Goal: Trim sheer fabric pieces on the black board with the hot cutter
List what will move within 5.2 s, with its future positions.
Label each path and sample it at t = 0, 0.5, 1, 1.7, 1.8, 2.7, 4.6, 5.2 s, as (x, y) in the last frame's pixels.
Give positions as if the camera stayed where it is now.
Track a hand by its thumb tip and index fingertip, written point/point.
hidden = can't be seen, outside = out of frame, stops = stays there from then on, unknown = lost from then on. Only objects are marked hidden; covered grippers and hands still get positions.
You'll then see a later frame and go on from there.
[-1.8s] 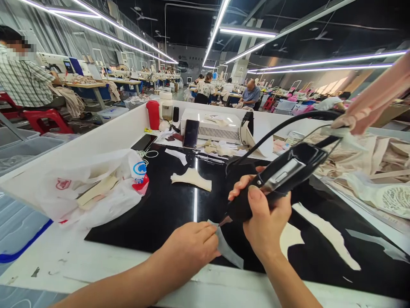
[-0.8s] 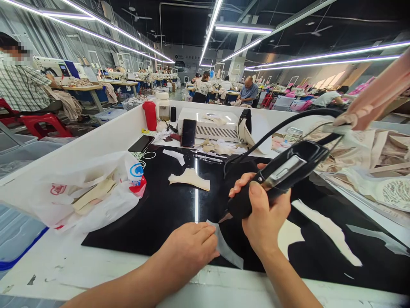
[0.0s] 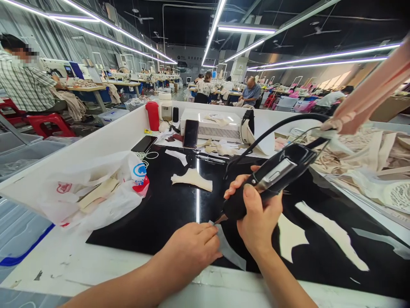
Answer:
black hot cutter: (273, 177) (272, 177) (274, 175) (353, 218) (351, 219) (345, 215) (321, 191) (329, 200)
sheer grey fabric piece: (223, 241) (223, 240) (223, 241) (223, 239) (224, 240) (211, 225) hidden (221, 238)
left hand: (224, 254)/(217, 243) (224, 254)/(218, 242) (223, 254)/(218, 244) (224, 250)/(221, 240) (224, 249)/(220, 239) (235, 273)/(236, 259) unknown
right hand: (243, 182)/(254, 171) (242, 178)/(252, 169) (246, 179)/(256, 168) (303, 218)/(309, 199) (301, 219)/(306, 200) (295, 214)/(303, 197) (282, 201)/(297, 195) (291, 202)/(296, 190)

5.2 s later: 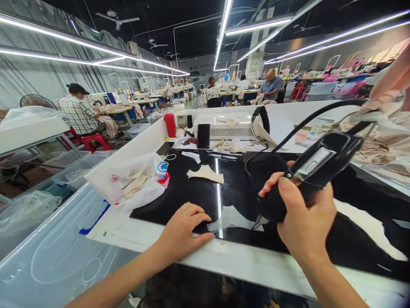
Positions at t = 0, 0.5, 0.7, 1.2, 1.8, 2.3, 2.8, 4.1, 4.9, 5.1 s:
black hot cutter: (310, 172) (272, 172) (271, 173) (272, 175) (254, 170) (239, 169) (240, 171) (264, 168) (256, 166) (255, 167)
sheer grey fabric piece: (231, 218) (225, 216) (224, 216) (223, 216) (223, 221) (217, 220) (214, 220) (225, 220) stops
left hand: (209, 234)/(210, 221) (207, 225)/(207, 224) (209, 229)/(208, 224) (205, 223)/(207, 221) (205, 225)/(207, 217) (208, 227)/(209, 216) (193, 215)/(204, 213) (214, 235)/(231, 216) (214, 236)/(230, 210) (213, 237)/(230, 210)
right hand: (277, 176)/(287, 168) (245, 179)/(252, 178) (244, 181)/(251, 179) (242, 181)/(252, 178) (231, 175)/(238, 165) (216, 175)/(226, 166) (217, 177)/(227, 167) (240, 171)/(257, 160) (232, 169)/(248, 160) (232, 169)/(247, 160)

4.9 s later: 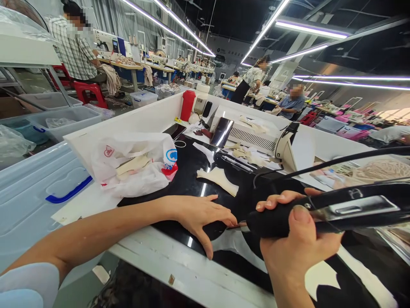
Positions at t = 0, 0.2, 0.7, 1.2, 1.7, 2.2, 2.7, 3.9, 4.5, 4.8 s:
black hot cutter: (333, 212) (331, 213) (333, 221) (325, 227) (318, 223) (352, 226) (368, 226) (347, 215) stops
sheer grey fabric piece: (233, 240) (234, 241) (233, 242) (232, 243) (226, 240) (231, 231) (226, 222) (225, 227) stops
left hand: (214, 257)/(239, 231) (213, 257)/(239, 231) (213, 257)/(238, 232) (213, 258)/(239, 233) (213, 257)/(238, 233) (213, 240)/(215, 235) (214, 201)/(220, 204) (217, 255)/(235, 228) (216, 253)/(235, 232) (216, 253)/(236, 233)
right hand: (288, 200)/(310, 193) (287, 200)/(309, 193) (287, 207)/(305, 197) (281, 211)/(298, 200) (271, 211)/(288, 202) (301, 210)/(316, 202) (319, 207)/(340, 204) (296, 199)/(318, 198) (298, 200)/(315, 201) (296, 201)/(312, 203)

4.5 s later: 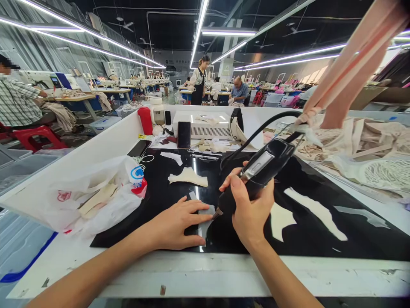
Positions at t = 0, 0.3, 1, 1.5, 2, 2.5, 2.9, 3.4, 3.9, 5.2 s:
black hot cutter: (259, 173) (260, 173) (257, 178) (259, 181) (256, 181) (256, 186) (255, 187) (273, 178) (259, 174) (260, 175)
sheer grey fabric piece: (206, 217) (206, 218) (206, 220) (205, 220) (204, 220) (204, 221) (205, 219) (207, 218) (208, 225) (209, 219)
left hand: (204, 247)/(215, 220) (203, 247)/(216, 220) (205, 250)/(217, 222) (204, 250)/(217, 226) (204, 249)/(217, 226) (204, 249)/(217, 222) (200, 243)/(212, 219) (200, 233)/(204, 232) (202, 238)/(212, 229) (202, 236)/(214, 228)
right hand: (231, 175)/(243, 170) (231, 176)/(243, 172) (229, 179)/(242, 172) (229, 185)/(243, 173) (227, 185)/(240, 175) (225, 192)/(238, 178) (226, 189)/(239, 178) (246, 179)/(262, 170) (233, 177)/(247, 167) (234, 177)/(249, 169)

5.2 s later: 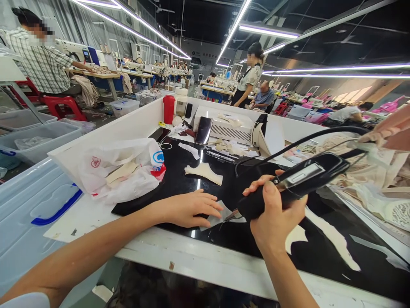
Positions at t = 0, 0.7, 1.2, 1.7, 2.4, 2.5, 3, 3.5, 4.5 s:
black hot cutter: (293, 183) (289, 185) (287, 184) (282, 189) (292, 187) (292, 186) (316, 187) (303, 189) (309, 191)
left hand: (211, 228)/(224, 223) (207, 232)/(222, 225) (208, 233)/(221, 225) (209, 238)/(220, 227) (207, 236)/(223, 225) (207, 237)/(223, 225) (209, 240)/(217, 230) (214, 239)/(229, 226) (215, 238)/(228, 231)
right hand: (264, 179)/(279, 175) (257, 181)/(273, 175) (255, 182)/(269, 175) (249, 185)/(263, 177) (263, 181)/(278, 176) (262, 181)/(276, 176) (280, 181)/(296, 174) (274, 183)/(288, 178) (278, 183)/(292, 180)

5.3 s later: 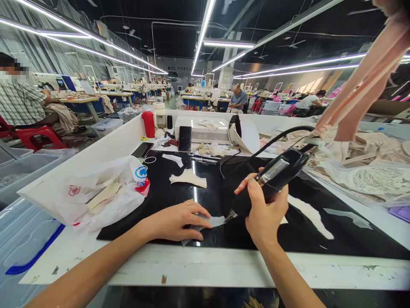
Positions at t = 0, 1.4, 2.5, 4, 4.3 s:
black hot cutter: (272, 180) (292, 159) stops
sheer grey fabric piece: (208, 222) (194, 186) (188, 177) (195, 176) (195, 176)
left hand: (203, 241)/(213, 233) (189, 187)/(190, 177) (183, 175)/(187, 167) (223, 229)/(223, 223) (217, 243)/(220, 235)
right hand: (248, 176)/(261, 172) (203, 183)/(203, 186) (192, 177)/(194, 177) (279, 217)/(274, 220) (273, 216)/(273, 216)

